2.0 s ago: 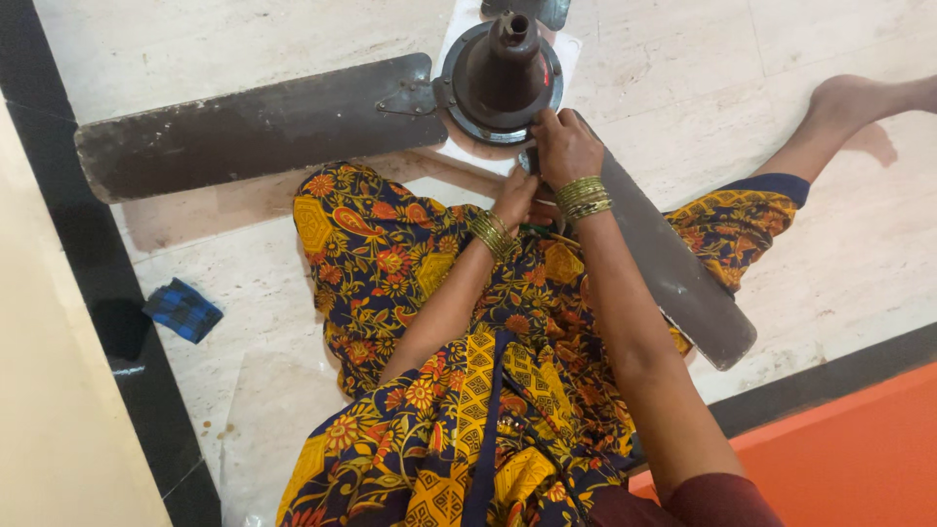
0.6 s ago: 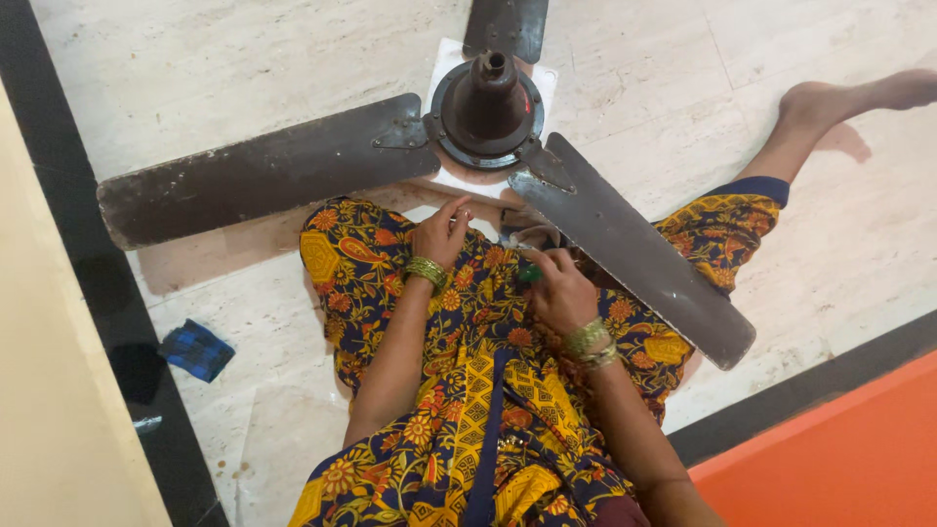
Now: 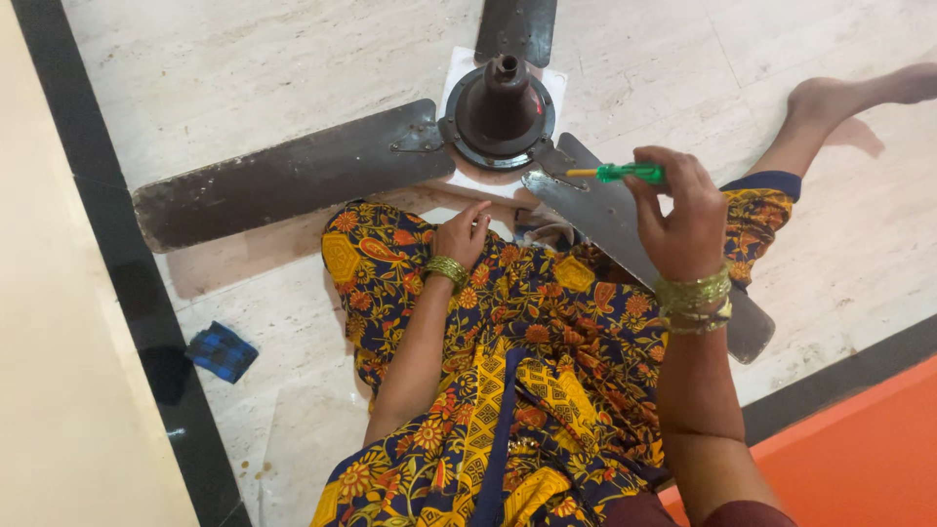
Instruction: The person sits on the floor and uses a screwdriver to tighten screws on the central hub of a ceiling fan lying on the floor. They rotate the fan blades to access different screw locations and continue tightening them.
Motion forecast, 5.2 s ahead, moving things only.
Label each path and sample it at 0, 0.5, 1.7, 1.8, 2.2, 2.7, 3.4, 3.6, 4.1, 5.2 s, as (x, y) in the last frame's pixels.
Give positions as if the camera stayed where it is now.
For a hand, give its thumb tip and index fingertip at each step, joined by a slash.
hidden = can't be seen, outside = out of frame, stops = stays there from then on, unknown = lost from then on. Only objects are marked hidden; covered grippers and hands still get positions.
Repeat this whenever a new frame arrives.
green-handled screwdriver: (621, 173) (591, 124) (572, 122) (572, 122) (571, 122) (566, 122) (545, 115) (534, 121) (540, 112) (545, 108)
right hand: (629, 174)/(641, 152) (592, 111)/(609, 95) (569, 107)/(587, 91) (568, 108)/(586, 92) (567, 109)/(584, 93) (562, 109)/(577, 91) (543, 91)/(538, 68) (547, 105)/(527, 83) (546, 90)/(538, 76) (550, 83)/(542, 67)

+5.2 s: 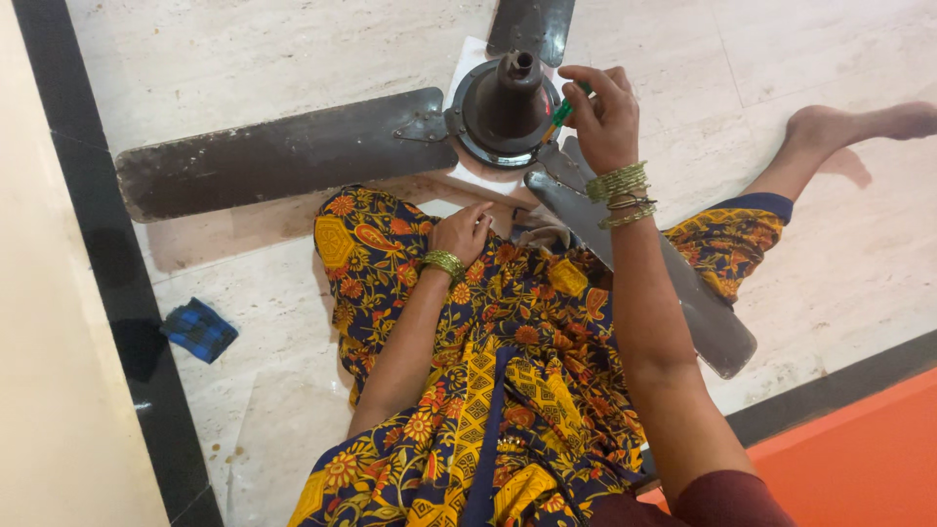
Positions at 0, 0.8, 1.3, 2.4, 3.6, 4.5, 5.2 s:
green-handled screwdriver: (562, 113) (561, 115) (564, 115) (509, 228) (563, 214) (596, 151) (585, 138)
left hand: (488, 219)/(489, 202) (488, 220)/(489, 204) (488, 219)/(488, 203) (487, 195)/(476, 183) (479, 219)/(499, 217) (475, 209)/(486, 204) (476, 211)/(487, 205)
right hand: (570, 87)/(563, 71) (570, 90)/(564, 82) (573, 94)/(564, 82) (563, 182)/(550, 157) (557, 220)/(563, 202) (600, 149)/(615, 140) (588, 134)/(608, 100)

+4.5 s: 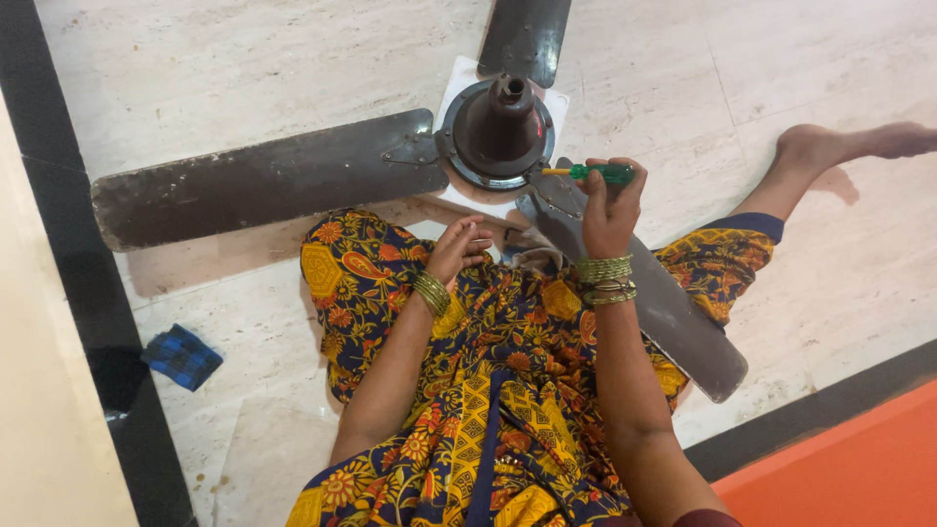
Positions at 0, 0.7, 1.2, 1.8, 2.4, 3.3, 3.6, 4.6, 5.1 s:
green-handled screwdriver: (591, 173) (581, 160) (559, 140) (559, 130) (555, 140) (550, 141) (550, 133) (549, 145) (550, 142)
right hand: (596, 171)/(610, 162) (584, 156)/(604, 124) (561, 120)/(560, 94) (578, 112)/(565, 93) (571, 123)/(565, 106) (559, 129)/(547, 114) stops

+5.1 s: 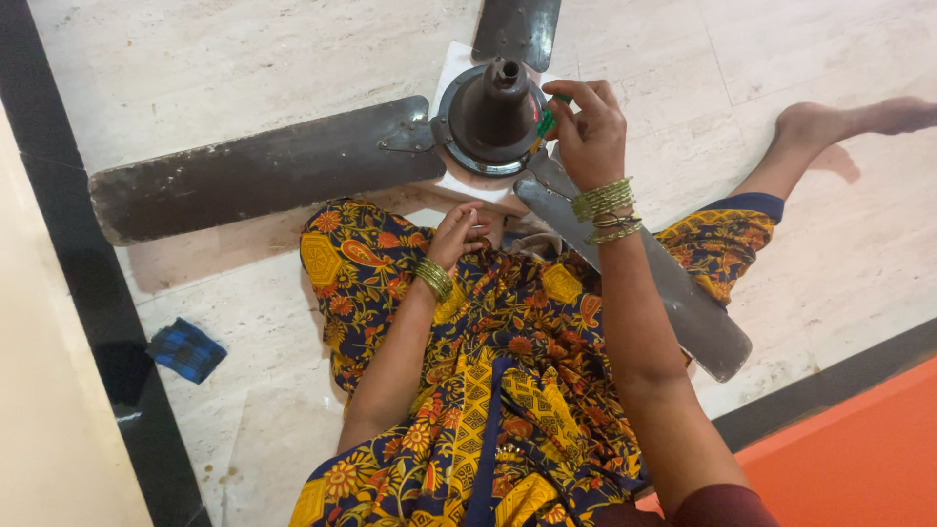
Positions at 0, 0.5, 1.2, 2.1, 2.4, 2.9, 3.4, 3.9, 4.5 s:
green-handled screwdriver: (546, 123) (548, 124) (554, 128) (596, 133) (593, 130) (589, 131) (578, 121) (587, 130) (589, 128)
left hand: (471, 212)/(480, 206) (471, 213)/(480, 206) (485, 212)/(491, 206) (536, 208)/(542, 210) (538, 207)/(541, 210) (538, 207)/(541, 211) (539, 205)/(538, 211) (533, 220)/(535, 208) (535, 220)/(539, 210)
right hand: (555, 104)/(547, 89) (548, 112)/(555, 88) (556, 125)/(556, 91) (613, 119)/(622, 97) (610, 118)/(618, 96) (604, 119)/(613, 95) (584, 105)/(596, 63) (605, 117)/(605, 85) (609, 116)/(610, 86)

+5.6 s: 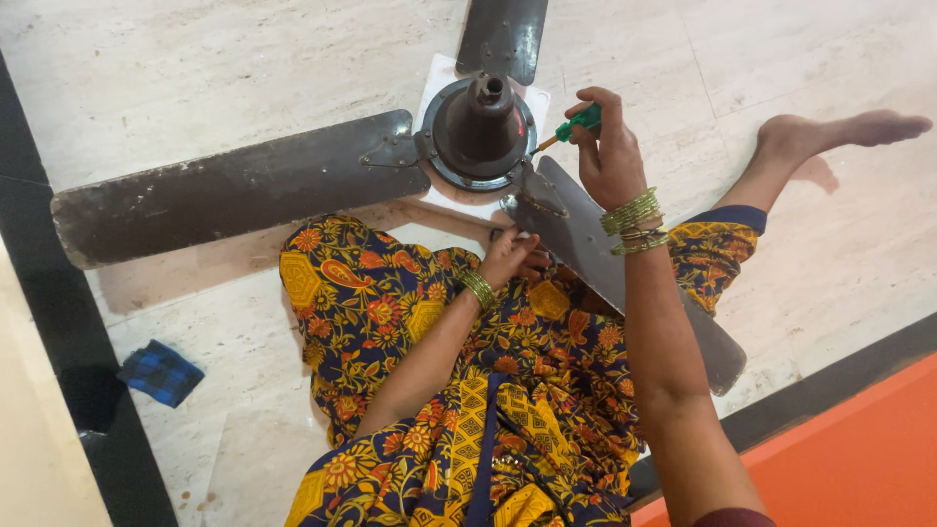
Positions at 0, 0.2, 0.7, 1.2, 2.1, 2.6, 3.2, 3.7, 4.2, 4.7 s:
green-handled screwdriver: (568, 129) (565, 131) (564, 134) (564, 133) (555, 127) (552, 124) (568, 127) (575, 132) (566, 138) (563, 155)
left hand: (534, 238)/(537, 228) (536, 238)/(539, 229) (509, 224)/(510, 220) (525, 172)/(518, 155) (546, 150)/(538, 126) (560, 128)/(555, 106) (523, 151)/(519, 133) (516, 174)/(517, 156) (517, 174)/(518, 155) (458, 208)/(459, 190)
right hand: (578, 129)/(584, 95) (575, 131)/(582, 97) (573, 131)/(579, 96) (576, 130)/(584, 95) (568, 116)/(571, 74) (556, 106)/(558, 79) (581, 111)/(586, 81) (595, 115)/(608, 92) (579, 126)/(588, 95) (548, 153)/(572, 124)

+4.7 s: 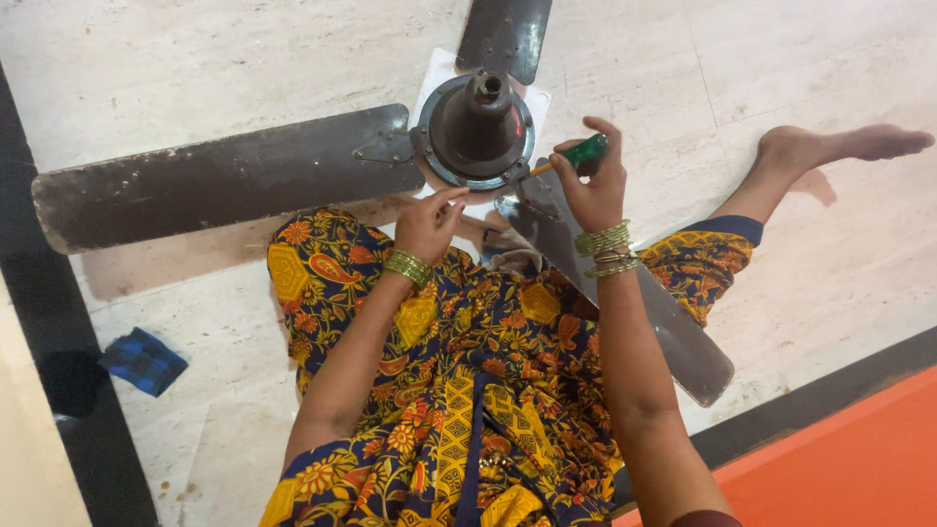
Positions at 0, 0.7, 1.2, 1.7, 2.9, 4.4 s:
green-handled screwdriver: (572, 157) (595, 151) (587, 152) (578, 139) (580, 117) (563, 114)
right hand: (557, 155)/(583, 125) (577, 149)/(582, 141) (568, 152)/(572, 142) (558, 145)/(562, 136) (557, 124)/(568, 117) (548, 126)/(556, 109)

